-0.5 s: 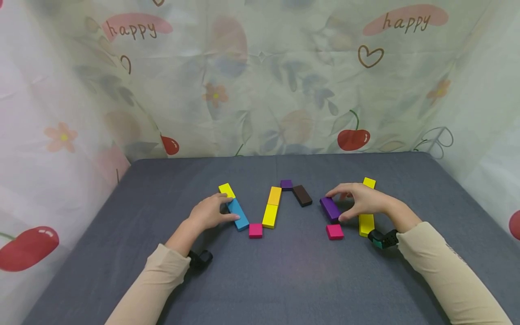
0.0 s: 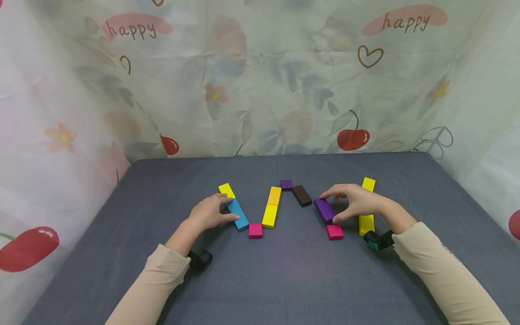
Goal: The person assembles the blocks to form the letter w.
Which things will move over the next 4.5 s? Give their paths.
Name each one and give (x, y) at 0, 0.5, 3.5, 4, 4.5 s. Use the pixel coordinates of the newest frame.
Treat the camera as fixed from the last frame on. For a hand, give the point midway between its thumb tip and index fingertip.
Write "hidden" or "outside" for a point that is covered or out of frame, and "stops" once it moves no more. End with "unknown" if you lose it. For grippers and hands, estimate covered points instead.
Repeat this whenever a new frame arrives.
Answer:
purple rectangular block: (324, 210) (318, 212) (313, 213) stops

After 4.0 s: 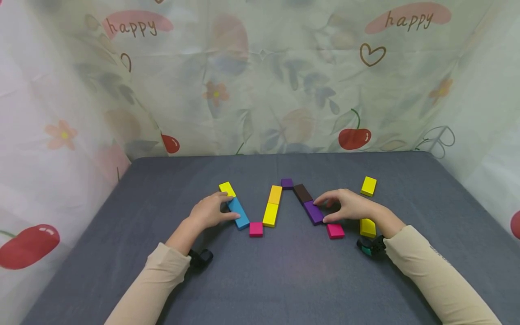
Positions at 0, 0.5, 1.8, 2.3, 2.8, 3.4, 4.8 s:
right hand: (317, 211) (317, 210) (330, 230) (333, 227) stops

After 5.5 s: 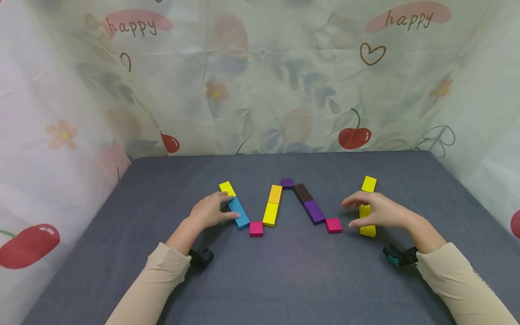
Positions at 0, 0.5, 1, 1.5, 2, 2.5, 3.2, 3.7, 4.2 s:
long yellow block: (366, 216) (366, 216) (366, 218) (358, 211) (350, 207) stops
right hand: (343, 214) (358, 211) (358, 213) (352, 207) (345, 204) (341, 202) stops

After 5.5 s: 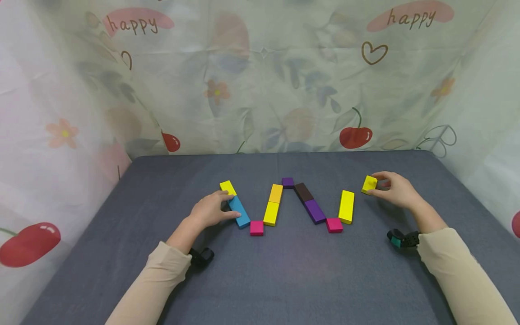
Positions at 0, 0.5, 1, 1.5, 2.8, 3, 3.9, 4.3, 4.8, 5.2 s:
short yellow block: (370, 184) (369, 185) (370, 185) (370, 185) (358, 182) (356, 181) (351, 182) stops
right hand: (365, 184) (369, 184) (368, 184) (367, 184) (356, 181) (354, 181) (349, 182) stops

